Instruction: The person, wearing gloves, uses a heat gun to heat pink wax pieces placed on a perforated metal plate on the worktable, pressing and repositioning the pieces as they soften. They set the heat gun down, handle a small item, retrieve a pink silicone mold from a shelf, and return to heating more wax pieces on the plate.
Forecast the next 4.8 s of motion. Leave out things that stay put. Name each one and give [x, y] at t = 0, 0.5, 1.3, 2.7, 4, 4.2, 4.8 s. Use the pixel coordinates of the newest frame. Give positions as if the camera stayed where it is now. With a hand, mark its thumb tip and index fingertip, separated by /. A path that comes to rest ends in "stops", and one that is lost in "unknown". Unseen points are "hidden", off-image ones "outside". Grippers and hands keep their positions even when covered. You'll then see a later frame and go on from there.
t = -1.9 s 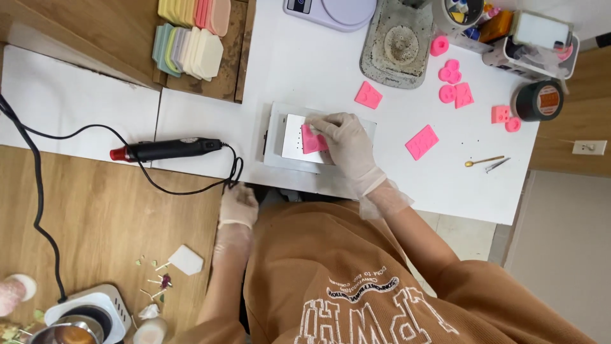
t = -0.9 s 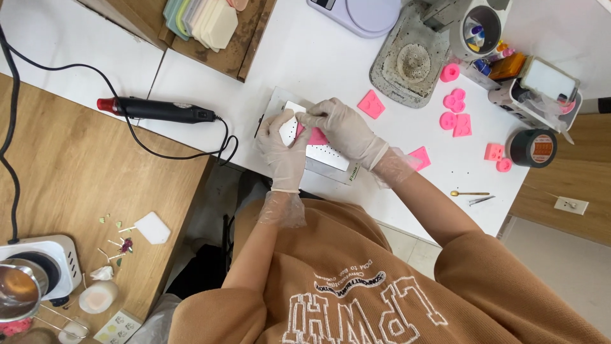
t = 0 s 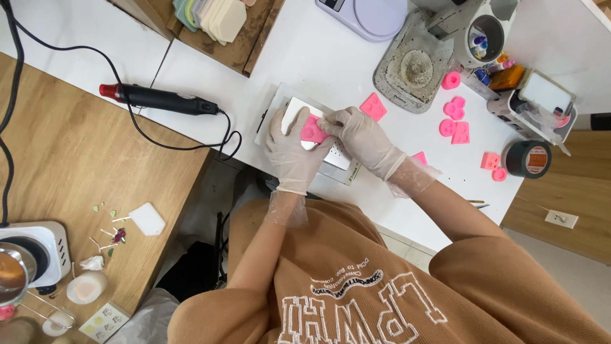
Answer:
small folded white wipe: [325, 123] [333, 117] [329, 111] [323, 129] [319, 111] [311, 110] [320, 120]
right hand: [323, 133]/[326, 124] [333, 123]/[339, 122] [338, 124]/[331, 115] [331, 142]/[318, 130] [317, 120]/[319, 115] [308, 114]/[319, 116] [315, 120]/[322, 125]

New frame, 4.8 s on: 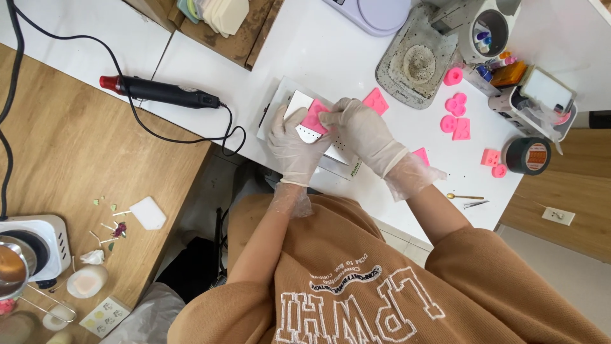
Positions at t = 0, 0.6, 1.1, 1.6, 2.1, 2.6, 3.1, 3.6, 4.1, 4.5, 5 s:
pink trapezoid silicone mold: [317, 117] [318, 116] [320, 114] [324, 113] [316, 109] [316, 109] [318, 108] [320, 109] [322, 106] [321, 113] [325, 129]
small folded white wipe: [326, 117] [320, 117] [333, 118] [348, 112] [331, 124] [323, 109] [324, 97] [330, 101] [337, 105] [357, 120] [360, 117]
left hand: [334, 134]/[303, 109] [331, 134]/[305, 109] [334, 132]/[304, 110] [329, 129]/[303, 109] [328, 129]/[332, 122] [326, 127]/[296, 95] [327, 128]/[302, 100] [326, 128]/[301, 98] [325, 125]/[300, 97] [329, 131]/[298, 99] [313, 126]/[309, 123]
right hand: [321, 117]/[328, 122] [332, 142]/[315, 123] [340, 127]/[330, 122] [355, 118]/[345, 112] [340, 129]/[333, 120] [321, 113]/[321, 108] [324, 99]/[326, 95] [328, 104]/[332, 100] [332, 107]/[334, 108] [363, 121]/[360, 119] [362, 117]/[360, 114]

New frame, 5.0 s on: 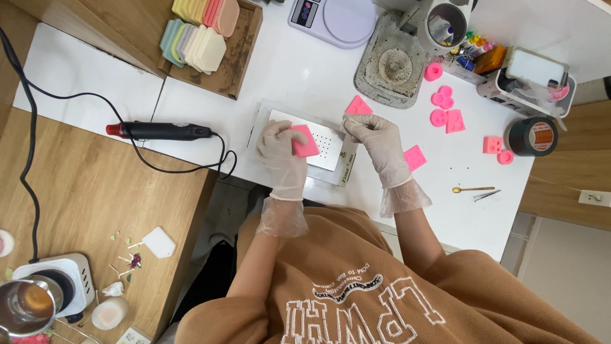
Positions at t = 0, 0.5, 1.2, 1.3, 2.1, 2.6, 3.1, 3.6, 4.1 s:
black heat gun with red nozzle: [159, 131] [159, 131] [159, 131] [159, 131] [177, 129] [202, 152] [237, 112] [211, 129] [214, 119]
pink trapezoid silicone mold: [304, 141] [298, 139] [293, 130] stops
small folded white wipe: [347, 124] [348, 126] [355, 125] [356, 124] [357, 130] [308, 138] [233, 149] [289, 138] [335, 129]
left hand: [306, 142]/[301, 140] [286, 147]/[288, 133] [217, 164]/[211, 164] [212, 171]/[210, 176] [202, 139]/[188, 114] [241, 176]/[230, 134] [119, 204]/[124, 200] [238, 121]/[232, 99] [188, 96]/[169, 76]
right hand: [347, 124]/[346, 122] [351, 126]/[351, 123] [359, 120]/[358, 123] [359, 119]/[359, 122] [364, 129]/[362, 124] [224, 202]/[196, 158] [244, 158]/[235, 141] [252, 173]/[242, 164] [342, 134]/[339, 124]

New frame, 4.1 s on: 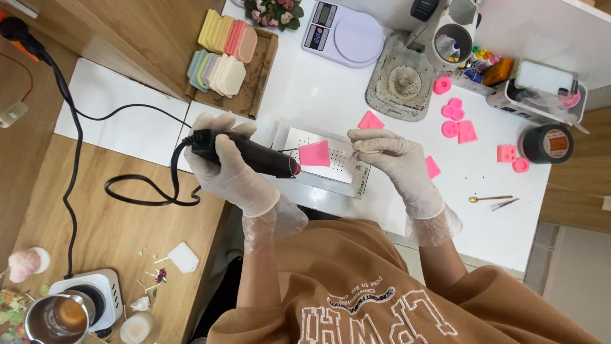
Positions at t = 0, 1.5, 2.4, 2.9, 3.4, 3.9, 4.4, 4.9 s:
black heat gun with red nozzle: [246, 155] [264, 117] [292, 79] [284, 79] [273, 80] [275, 80] [273, 89] [277, 96]
small folded white wipe: [354, 151] [353, 158] [320, 179] [289, 182] [302, 190] [306, 189] [309, 189] [311, 191]
left hand: [222, 134]/[206, 118] [244, 84]/[223, 64] [280, 51]/[289, 60] [274, 50]/[284, 63] [265, 53]/[273, 62] [266, 53]/[276, 59] [276, 65]/[282, 71] [278, 82]/[284, 80]
right hand: [361, 156]/[358, 146] [360, 166]/[357, 159] [320, 188]/[318, 181] [289, 189]/[288, 183] [304, 193]/[306, 188] [311, 192]/[313, 187] [313, 194]/[315, 191] [316, 195]/[317, 191]

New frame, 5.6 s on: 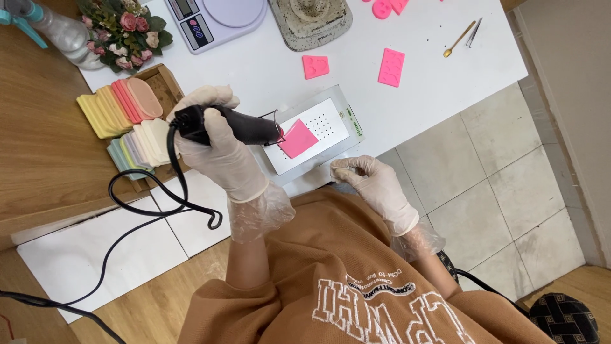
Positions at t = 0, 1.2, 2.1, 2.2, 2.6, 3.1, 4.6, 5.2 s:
black heat gun with red nozzle: [232, 127] [296, 136] [243, 137] [245, 138] [247, 137] [251, 137] [164, 173] [162, 170]
left hand: [211, 109]/[213, 97] [289, 108]/[283, 103] [229, 111]/[237, 105] [201, 105]/[227, 103] [207, 106]/[229, 104] [237, 114]/[240, 107] [155, 137]/[119, 120] [153, 132]/[114, 138]

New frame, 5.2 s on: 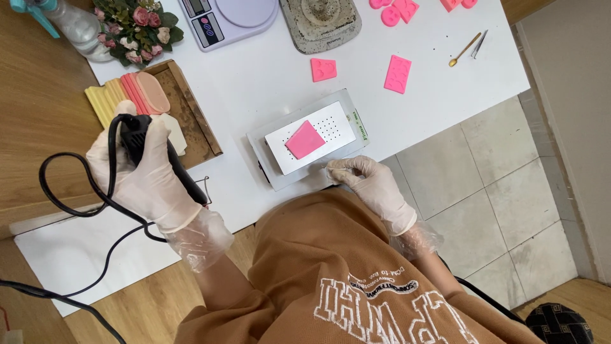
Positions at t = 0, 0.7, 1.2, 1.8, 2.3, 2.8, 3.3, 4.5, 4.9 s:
black heat gun with red nozzle: [167, 161] [208, 201] [189, 209] [195, 203] stops
pink trapezoid silicone mold: [305, 140] [305, 140] [305, 140] [305, 140] [305, 140] [301, 128] [301, 134] stops
small folded white wipe: [328, 172] [334, 172] [331, 177] [330, 174] [341, 154] [298, 133] [312, 122] [317, 129] [306, 128]
left hand: [157, 119]/[117, 124] [247, 169]/[233, 150] [240, 188]/[243, 166] [242, 208]/[248, 208] [268, 211]/[295, 204] [305, 146]/[269, 126] [307, 147]/[286, 131] [317, 153]/[295, 130] [320, 154]/[295, 129]
right hand: [337, 172]/[334, 167] [339, 172]/[338, 166] [340, 177]/[336, 174] [336, 171]/[331, 167] [349, 152]/[343, 145] [302, 139]/[299, 128] [313, 125]/[312, 117] [319, 134]/[316, 127] [314, 132]/[307, 122]

